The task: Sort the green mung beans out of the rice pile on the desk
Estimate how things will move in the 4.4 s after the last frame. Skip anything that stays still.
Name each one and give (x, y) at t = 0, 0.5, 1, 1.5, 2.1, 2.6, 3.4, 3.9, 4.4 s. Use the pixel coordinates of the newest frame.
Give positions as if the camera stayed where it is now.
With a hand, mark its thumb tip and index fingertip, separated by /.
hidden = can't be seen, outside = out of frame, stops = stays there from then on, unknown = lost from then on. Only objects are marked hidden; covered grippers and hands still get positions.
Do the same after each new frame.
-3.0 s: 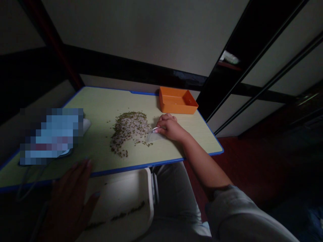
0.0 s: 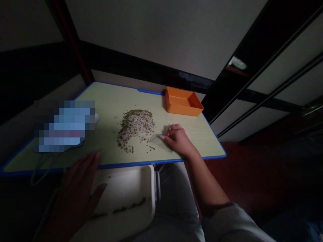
clear plastic protractor: (157, 141) (159, 139) (157, 141) (155, 139) (151, 143) (152, 140) (150, 150) (149, 151) (149, 144)
left hand: (100, 182)/(99, 158) (101, 183)/(98, 158) (100, 183)/(98, 159) (101, 182)/(99, 158) (101, 183)/(99, 158) (101, 182)/(99, 157) (101, 176)/(97, 153) stops
right hand: (161, 138)/(167, 141) (164, 136)/(170, 140) (161, 138)/(167, 142) (158, 136)/(164, 139) (154, 140)/(160, 142) (156, 138)/(162, 142) (154, 147)/(162, 152) (155, 146)/(162, 152) (154, 140)/(159, 146)

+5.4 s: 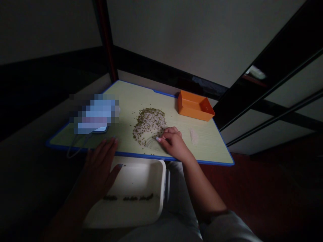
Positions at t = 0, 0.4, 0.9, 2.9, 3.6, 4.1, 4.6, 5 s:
clear plastic protractor: (152, 143) (151, 143) (148, 145) (182, 129) (169, 135) stops
right hand: (157, 139)/(162, 145) (155, 139)/(160, 145) (152, 142)/(157, 146) (189, 130)/(187, 137) (175, 134)/(175, 136) stops

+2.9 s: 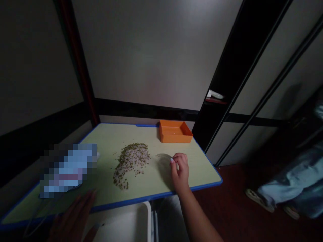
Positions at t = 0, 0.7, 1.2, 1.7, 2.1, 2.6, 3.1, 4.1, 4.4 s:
clear plastic protractor: (165, 159) (155, 168) (155, 168) (152, 169) (154, 168) (153, 168) (151, 167) (151, 170) (150, 171)
right hand: (171, 158)/(170, 166) (160, 165)/(160, 167) (160, 164)/(161, 169) (158, 164)/(160, 171) (159, 164)/(160, 169) (157, 163)/(158, 170) (156, 162)/(157, 168) (156, 164)/(158, 170) (155, 165)/(157, 171)

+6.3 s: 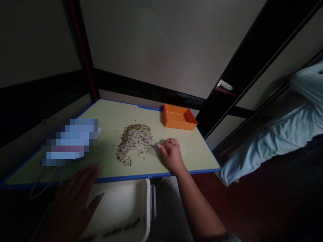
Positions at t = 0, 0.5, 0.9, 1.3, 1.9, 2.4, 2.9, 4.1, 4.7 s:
clear plastic protractor: (154, 149) (152, 154) (149, 150) (148, 153) (147, 151) (146, 152) (144, 154) (142, 164) (141, 166)
right hand: (159, 146)/(160, 153) (156, 149)/(158, 154) (153, 147)/(155, 152) (154, 147)/(155, 153) (151, 146)/(153, 151) (149, 147)/(151, 149) (147, 150)/(149, 151) (146, 158)/(150, 162) (144, 160)/(150, 164)

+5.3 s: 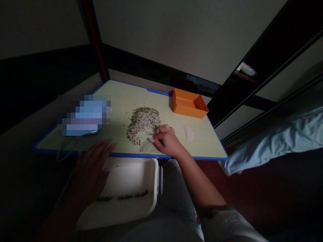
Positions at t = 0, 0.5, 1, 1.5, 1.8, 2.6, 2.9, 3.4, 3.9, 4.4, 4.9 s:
clear plastic protractor: (147, 147) (147, 146) (147, 145) (147, 146) (147, 146) (146, 147) (150, 137) (159, 132) (158, 134) (161, 134) (161, 134)
right hand: (151, 141)/(155, 145) (150, 141)/(154, 144) (150, 141)/(154, 144) (151, 141)/(155, 145) (151, 142)/(155, 146) (150, 142)/(156, 147) (155, 133)/(159, 140) (163, 128)/(164, 136) (163, 129)/(165, 137) (166, 130)/(168, 138) (166, 130)/(168, 138)

